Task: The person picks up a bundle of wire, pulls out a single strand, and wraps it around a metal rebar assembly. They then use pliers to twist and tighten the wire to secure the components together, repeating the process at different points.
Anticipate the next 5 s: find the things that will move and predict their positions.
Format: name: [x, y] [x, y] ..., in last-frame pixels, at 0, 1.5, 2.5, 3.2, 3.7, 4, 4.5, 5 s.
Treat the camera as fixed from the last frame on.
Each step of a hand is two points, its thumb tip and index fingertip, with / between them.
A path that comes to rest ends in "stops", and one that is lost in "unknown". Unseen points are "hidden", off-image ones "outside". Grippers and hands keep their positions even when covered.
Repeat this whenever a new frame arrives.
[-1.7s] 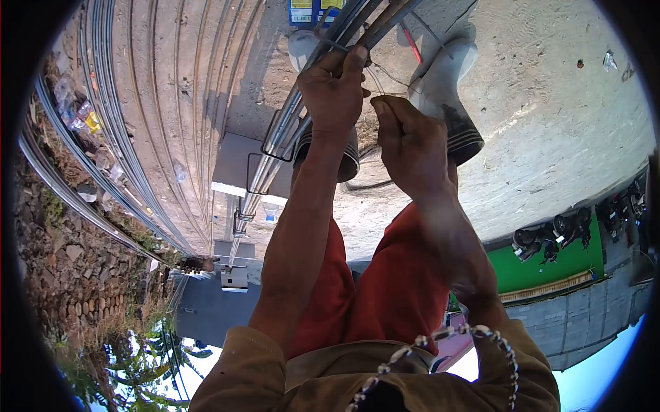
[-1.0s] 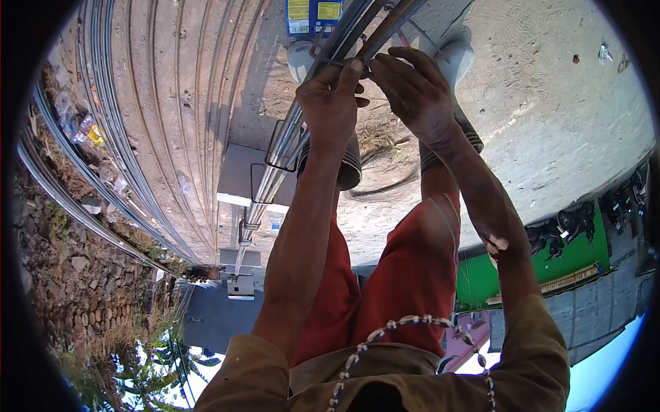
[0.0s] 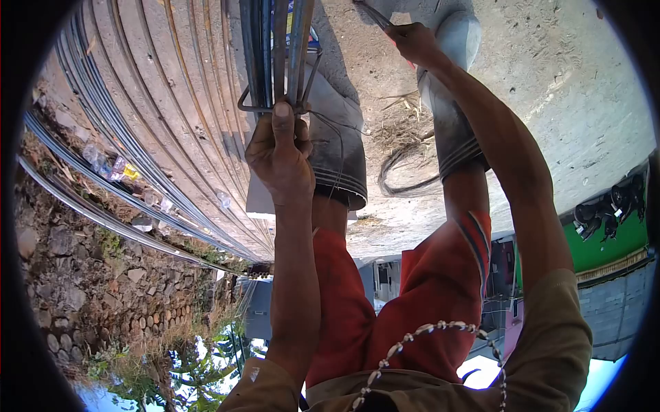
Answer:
red-handled steel pincer pliers: [386, 25] [380, 104] [371, 121] [364, 147] [383, 115] [370, 127] [372, 120] [357, 133]
thin strand of tie wire: [320, 116] [312, 99] [327, 111] [317, 107] [323, 97] [322, 99] [318, 106] [309, 112]
left hand: [277, 101]/[295, 107] [288, 101]/[296, 114] [282, 107]/[294, 102] [273, 114]/[290, 114] [287, 94]/[299, 102] [279, 96]/[298, 104] [288, 103]/[302, 109] [287, 101]/[298, 108]
right hand: [386, 33]/[392, 30] [418, 145]/[380, 93] [356, 150]/[389, 121] [355, 139]/[377, 196] [384, 146]/[385, 100] [362, 149]/[374, 138] [364, 126]/[385, 150] [363, 152]/[383, 156]

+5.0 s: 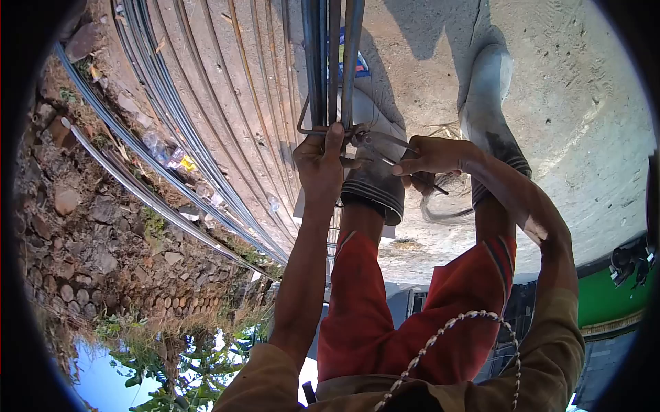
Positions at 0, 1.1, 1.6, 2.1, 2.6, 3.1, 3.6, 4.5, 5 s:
red-handled steel pincer pliers: [394, 154] [396, 116] [403, 163] [401, 143] [408, 156] [401, 172] [402, 162] [428, 189] [445, 261]
left hand: [336, 123]/[345, 129] [342, 125]/[346, 132] [333, 124]/[338, 132] [335, 128]/[340, 137] [336, 126]/[341, 134] [335, 124]/[343, 131] [335, 118]/[341, 126] [335, 120]/[344, 123] [333, 117]/[340, 115]
right hand: [394, 170]/[412, 175] [398, 112]/[387, 98] [404, 186]/[418, 193] [417, 164]/[425, 145] [421, 175]/[416, 140] [403, 209]/[402, 190] [389, 187]/[406, 188] [435, 204]/[434, 173] [512, 216]/[526, 163]

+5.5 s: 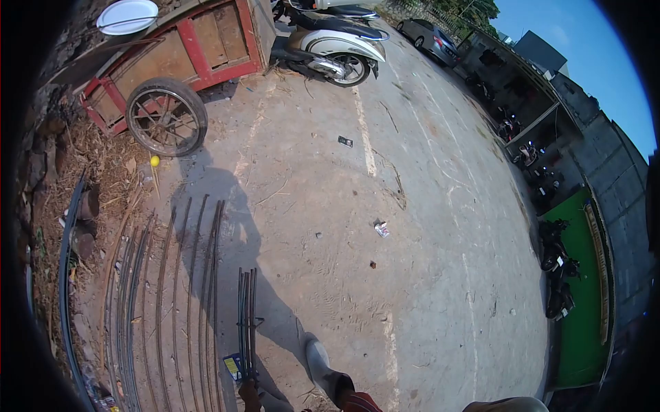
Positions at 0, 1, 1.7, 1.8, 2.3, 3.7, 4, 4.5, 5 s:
red-handled steel pincer pliers: hidden hidden [321, 406] [321, 408] hidden [296, 371] [284, 378] [279, 379] [276, 380]
right hand: [312, 366]/[308, 354] [311, 349]/[307, 335] [311, 356]/[307, 342] [312, 357]/[307, 343] [319, 355]/[312, 341] [306, 376]/[293, 362] [295, 382]/[281, 369] [287, 384]/[276, 371] [273, 381]/[278, 372]

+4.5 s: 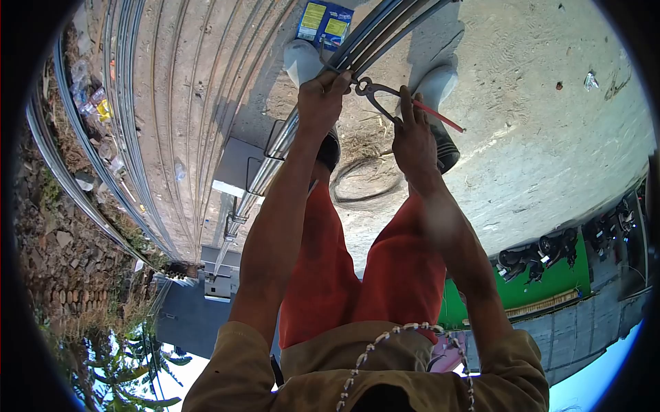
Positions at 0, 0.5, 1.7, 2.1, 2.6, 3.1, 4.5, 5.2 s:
red-handled steel pincer pliers: [397, 105] [391, 102] [387, 113] [386, 108] [385, 123] [385, 124] [403, 132] [382, 123]
left hand: [349, 73]/[349, 84] [348, 72]/[347, 85] [346, 81]/[350, 81] [344, 82]/[348, 82] [347, 78]/[352, 79] [345, 76]/[348, 76] [367, 123]/[362, 117] [371, 102]/[375, 114]
right hand: [401, 121]/[408, 90] [384, 100]/[404, 92] [389, 122]/[394, 95] [386, 118]/[390, 92] [387, 119]/[370, 136] [380, 133]/[371, 111] [392, 141]/[376, 146] [395, 127]/[384, 118]

